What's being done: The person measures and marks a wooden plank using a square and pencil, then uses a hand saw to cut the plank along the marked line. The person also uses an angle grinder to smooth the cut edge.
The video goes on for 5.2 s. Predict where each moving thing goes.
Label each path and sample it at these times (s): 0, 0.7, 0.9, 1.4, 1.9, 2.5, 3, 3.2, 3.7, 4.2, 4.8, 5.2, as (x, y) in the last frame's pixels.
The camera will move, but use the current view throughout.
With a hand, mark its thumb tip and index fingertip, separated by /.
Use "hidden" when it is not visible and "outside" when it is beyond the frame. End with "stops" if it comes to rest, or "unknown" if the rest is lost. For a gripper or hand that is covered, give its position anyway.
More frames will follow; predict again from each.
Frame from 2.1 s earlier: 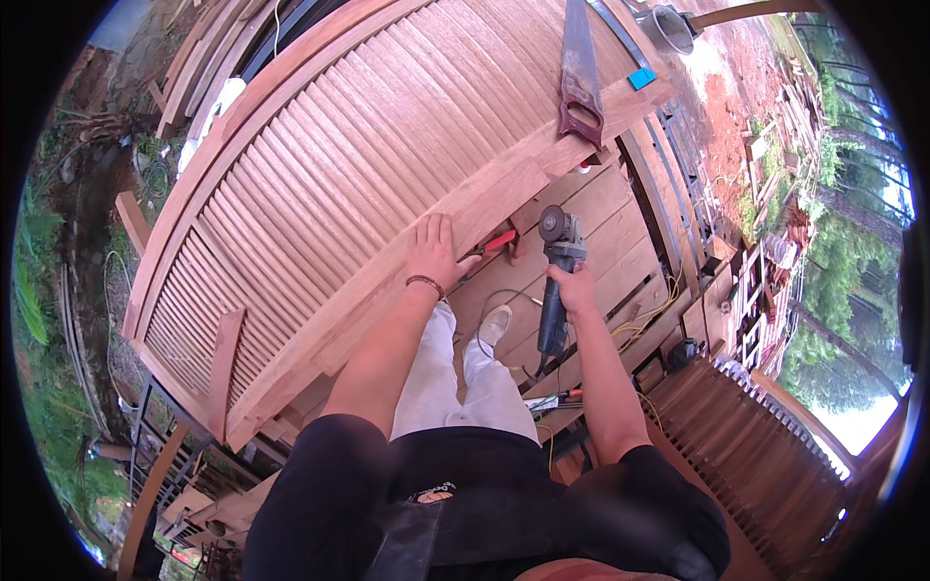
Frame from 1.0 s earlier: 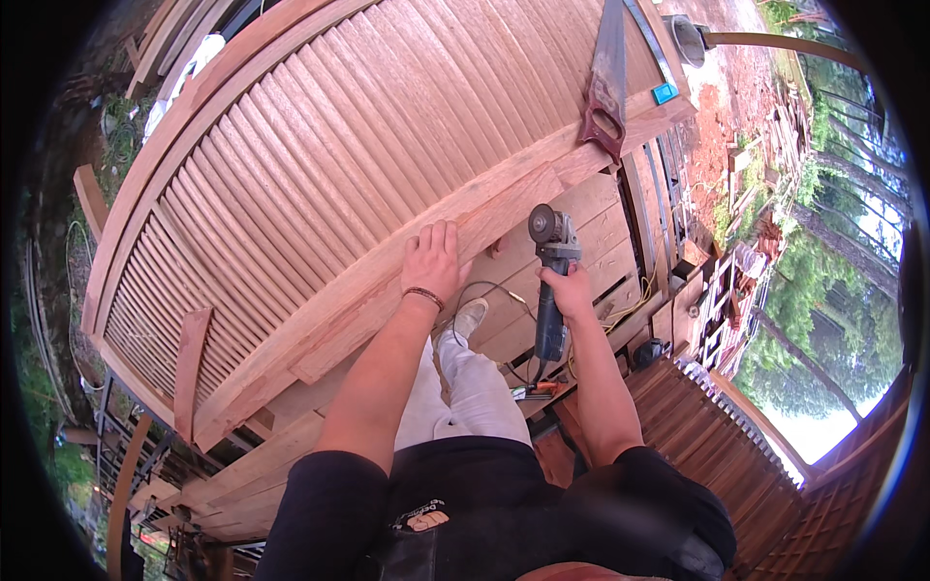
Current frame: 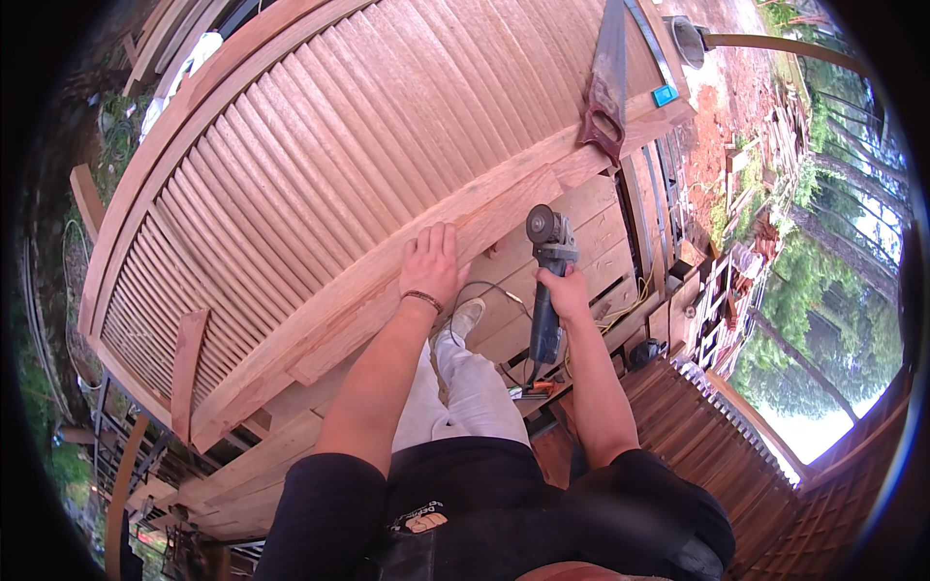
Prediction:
angle grinder: (549, 279) (558, 257) (559, 250) (562, 243) (556, 258) (562, 253) (553, 276) (558, 304) (588, 360) (568, 375) (547, 328) (546, 316)
marked wooden plank: (423, 273) (425, 273) (424, 272) (425, 273) (426, 270) (429, 269) (429, 270) (428, 263) (399, 239) (362, 144) (367, 146) (382, 154)
left hand: (467, 267)/(449, 225) (467, 268)/(451, 226) (465, 268)/(450, 225) (467, 268)/(450, 225) (467, 267)/(452, 224) (471, 264)/(454, 226) (470, 262)/(454, 224) (470, 262)/(453, 221) (419, 255)/(383, 222) (361, 108)/(307, 139) (433, 210)/(423, 148) (439, 217)/(426, 150)
right hand: (537, 272)/(545, 269) (546, 247)/(554, 246) (548, 239)/(556, 239) (549, 233)/(557, 233) (545, 248)/(552, 247) (548, 245)/(556, 246) (541, 269)/(548, 269) (545, 297)/(553, 296) (580, 352)/(584, 351) (560, 371)/(563, 367) (532, 326)/(545, 314) (530, 313)/(541, 305)

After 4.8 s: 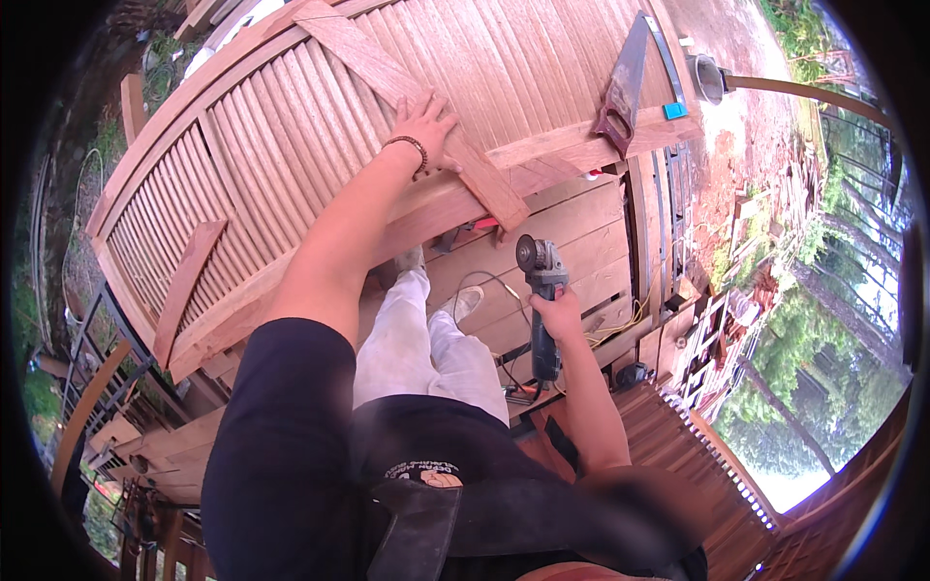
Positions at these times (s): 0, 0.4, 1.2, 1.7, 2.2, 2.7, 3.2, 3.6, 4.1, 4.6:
angle grinder: (545, 302) (545, 289) (545, 285) (543, 284) (546, 270) (547, 258) (549, 245) (547, 263) (539, 320) (558, 373)
marked wooden plank: (410, 105) (418, 114) (422, 114) (421, 114) (419, 113) (417, 111) (416, 109) (415, 108) (414, 106) (436, 126)
right hand: (531, 296)/(544, 290) (530, 283)/(542, 279) (533, 281)/(543, 276) (529, 278)/(543, 274) (531, 264)/(546, 260) (533, 253)/(548, 252) (534, 239)/(548, 238) (533, 256)/(546, 255) (527, 311)/(537, 310) (582, 360)/(559, 360)

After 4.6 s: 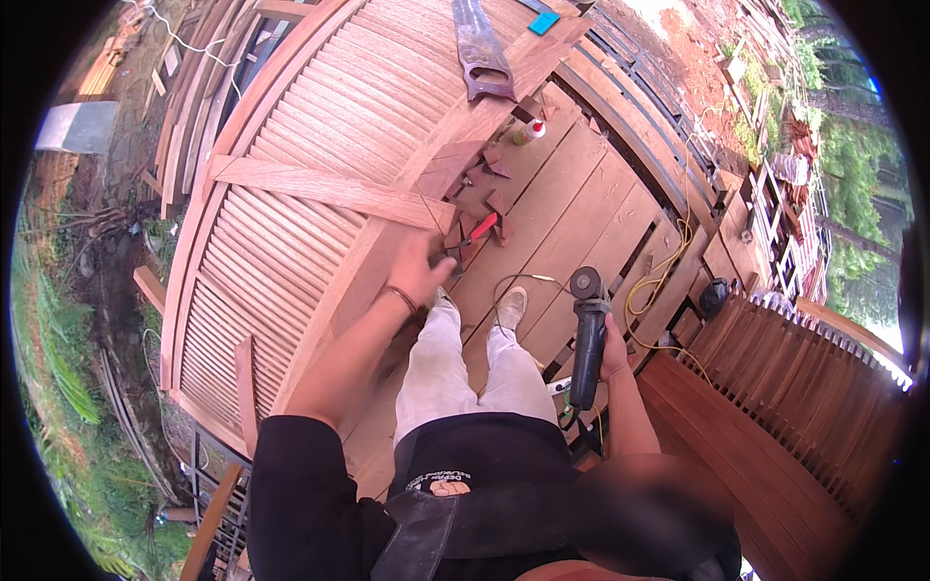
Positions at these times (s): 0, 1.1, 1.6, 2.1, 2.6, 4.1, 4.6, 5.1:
angle grinder: (589, 336) (625, 315) (594, 314) (604, 334) (606, 329) hidden hidden hidden
hand saw with red-brown handle: (478, 41) (478, 41) (478, 41) (478, 41) (478, 41) (478, 41) (463, 38) (515, 28)
marked wooden plank: (328, 190) (328, 190) (328, 190) (328, 190) (328, 190) (334, 184) (328, 173) (336, 161)
left hand: (452, 263)/(436, 234) (386, 242)/(362, 230) (329, 223)/(309, 220) (335, 218)/(298, 214) (331, 228)/(293, 225) (400, 163)/(378, 153) (393, 148)/(379, 154) (398, 141)/(383, 146)
right hand: (607, 311)/(585, 322) (601, 320)/(605, 320) (579, 308)/(580, 316) (594, 327)/(592, 337) (582, 320)/(596, 327) (564, 175)/(571, 166) (489, 79)/(483, 58) (535, 68)/(549, 62)

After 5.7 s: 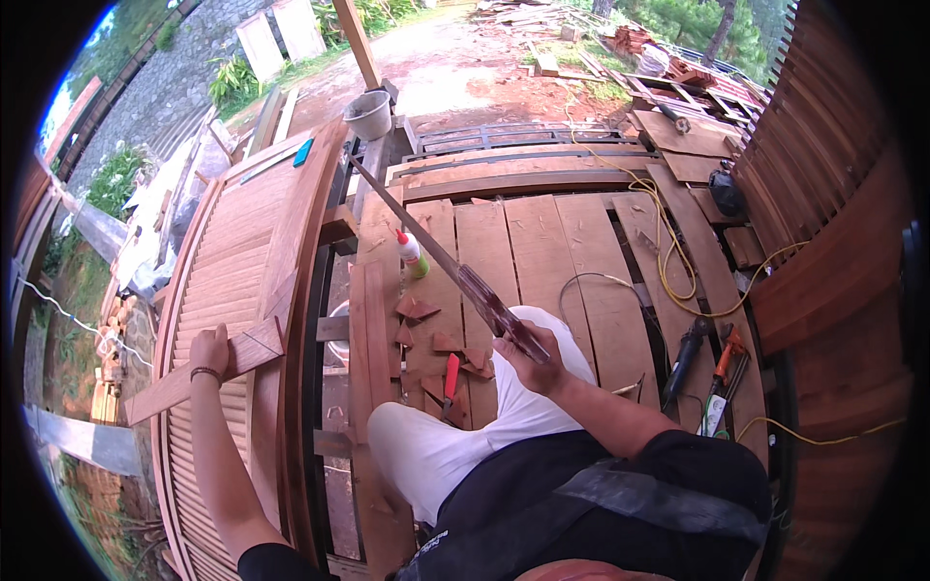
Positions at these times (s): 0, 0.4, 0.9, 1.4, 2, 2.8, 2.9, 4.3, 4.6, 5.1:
hand saw with red-brown handle: (453, 270) (453, 291) (340, 278) (337, 273) (354, 319) (263, 318) (265, 319) (270, 315) (285, 329) (271, 316)
marked wooden plank: (201, 373) (213, 361) (214, 358) (212, 368) (208, 376) (214, 370) (215, 371) (221, 366) stops
left hand: (221, 329)/(219, 336) (231, 309)/(231, 325) (239, 303)/(239, 327) (249, 329)/(260, 352) (255, 338)/(263, 361) (259, 328)/(270, 344) (259, 328)/(268, 343) (252, 334)/(262, 354) stops
right hand: (496, 345)/(506, 350) (498, 357)/(509, 361) (439, 345)/(443, 342) (457, 345)/(469, 343) (553, 406)/(567, 384) (344, 379)/(356, 368) (343, 381)/(355, 369) (355, 384)/(359, 374) (378, 391)/(374, 380) (356, 391)/(356, 379)

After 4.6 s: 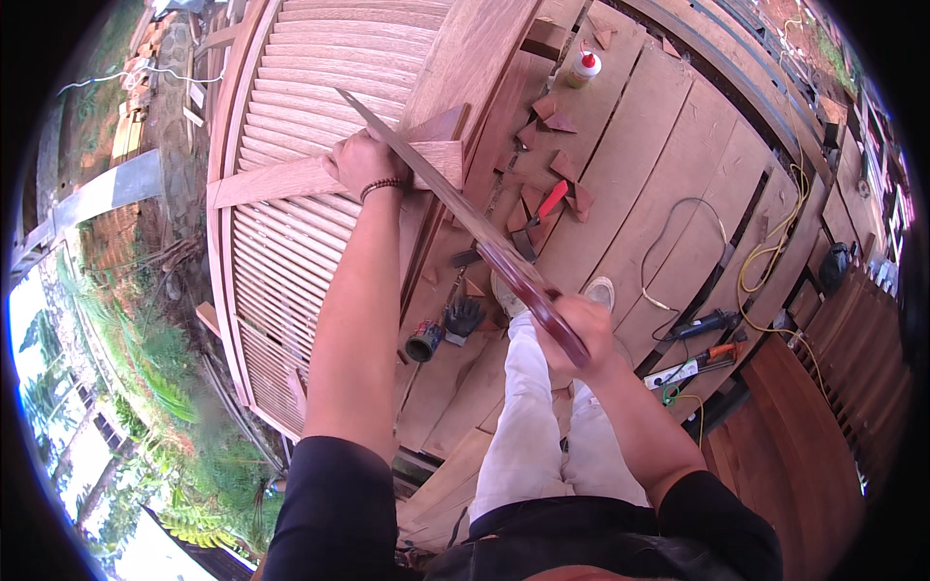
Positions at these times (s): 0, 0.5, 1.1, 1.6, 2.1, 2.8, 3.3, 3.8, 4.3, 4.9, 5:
hand saw with red-brown handle: (468, 221) (446, 188) (470, 235) (428, 183) (500, 250) (493, 199) (525, 235) (539, 247) (532, 235) (464, 158) (479, 185)
left hand: (377, 123)/(379, 140) (376, 127)/(376, 142) (369, 130)/(370, 148) (376, 128)/(371, 139) (376, 136)/(375, 148) (380, 124)/(385, 137) (382, 125)/(388, 139) stops
right hand: (541, 322)/(545, 319) (519, 304)/(527, 303) (546, 341)/(552, 340) (494, 279)/(503, 274) (558, 350)/(566, 352) (560, 310)/(563, 308) (574, 346)/(579, 340) (584, 354)/(587, 351) (581, 346)/(584, 341) (534, 273)/(542, 273) (544, 293)/(553, 296)

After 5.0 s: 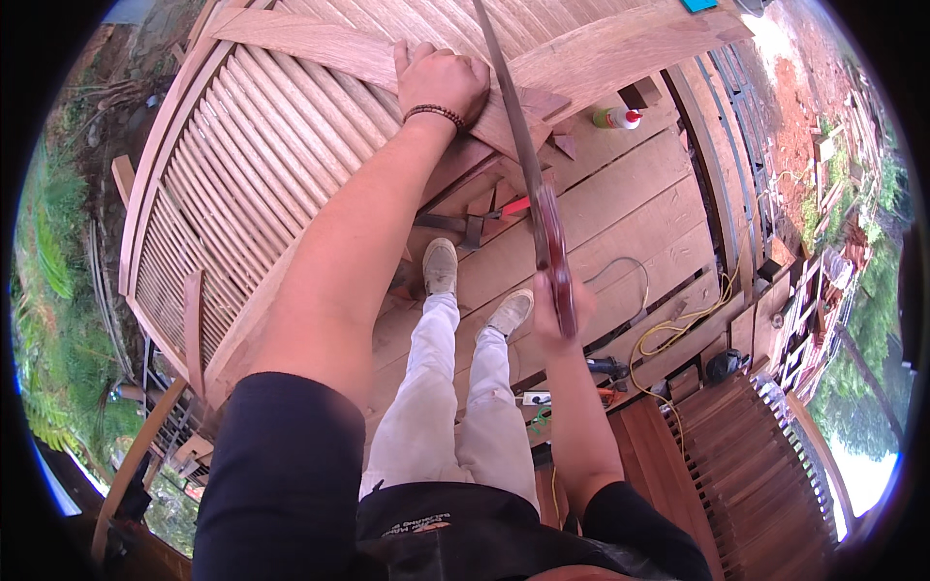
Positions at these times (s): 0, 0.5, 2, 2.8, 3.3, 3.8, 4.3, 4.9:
hand saw with red-brown handle: (529, 167) (539, 225) (545, 235) (549, 263) (545, 252) (536, 199) (526, 144) (527, 169)
right hand: (541, 291)/(544, 296) (551, 339)/(552, 341) (552, 342)/(553, 334) (546, 357)/(551, 352) (551, 354)/(552, 347) (546, 309)/(547, 312) (539, 289)/(543, 294) (541, 291)/(545, 293)

